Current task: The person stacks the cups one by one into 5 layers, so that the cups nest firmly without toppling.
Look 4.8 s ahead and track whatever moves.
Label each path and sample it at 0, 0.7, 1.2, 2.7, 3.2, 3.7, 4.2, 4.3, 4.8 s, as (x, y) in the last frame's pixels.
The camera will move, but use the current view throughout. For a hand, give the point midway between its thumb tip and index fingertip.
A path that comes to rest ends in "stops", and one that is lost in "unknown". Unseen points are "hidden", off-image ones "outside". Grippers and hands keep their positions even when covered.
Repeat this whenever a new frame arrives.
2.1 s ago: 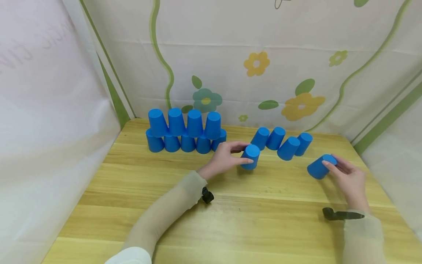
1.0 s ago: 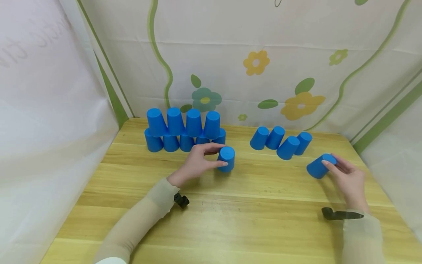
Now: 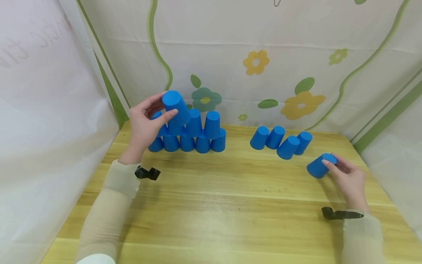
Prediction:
blue plastic cup: (176, 108) (158, 98) stops
blue plastic cup: (320, 166) (321, 166) (320, 166) (290, 163) (266, 170) (250, 172) (233, 172) (229, 172) (215, 161)
left hand: (170, 101) (152, 89) stops
right hand: (333, 160) (333, 160) (333, 160) (297, 156) (271, 163) (253, 167) (235, 167) (231, 166) (218, 155)

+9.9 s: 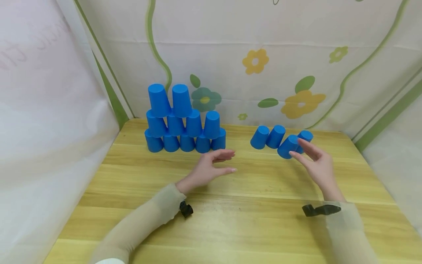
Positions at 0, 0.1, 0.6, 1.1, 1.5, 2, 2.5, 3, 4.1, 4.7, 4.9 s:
blue plastic cup: (260, 137) (260, 137) (260, 137) (260, 137) (260, 137) (261, 137) (260, 137) (261, 138) (264, 136) (265, 130) (261, 126)
left hand: (235, 160) (241, 162) (264, 166) (265, 148) (258, 140) (260, 131) (263, 132) (265, 131) (268, 128) (266, 122) (263, 120)
right hand: (298, 146) (300, 147) (304, 149) (302, 148) (301, 143) (297, 137) stops

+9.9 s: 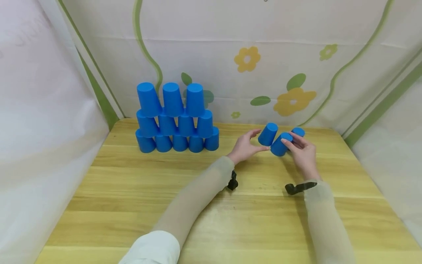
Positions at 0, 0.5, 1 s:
left hand: (266, 138) (270, 131) (274, 131)

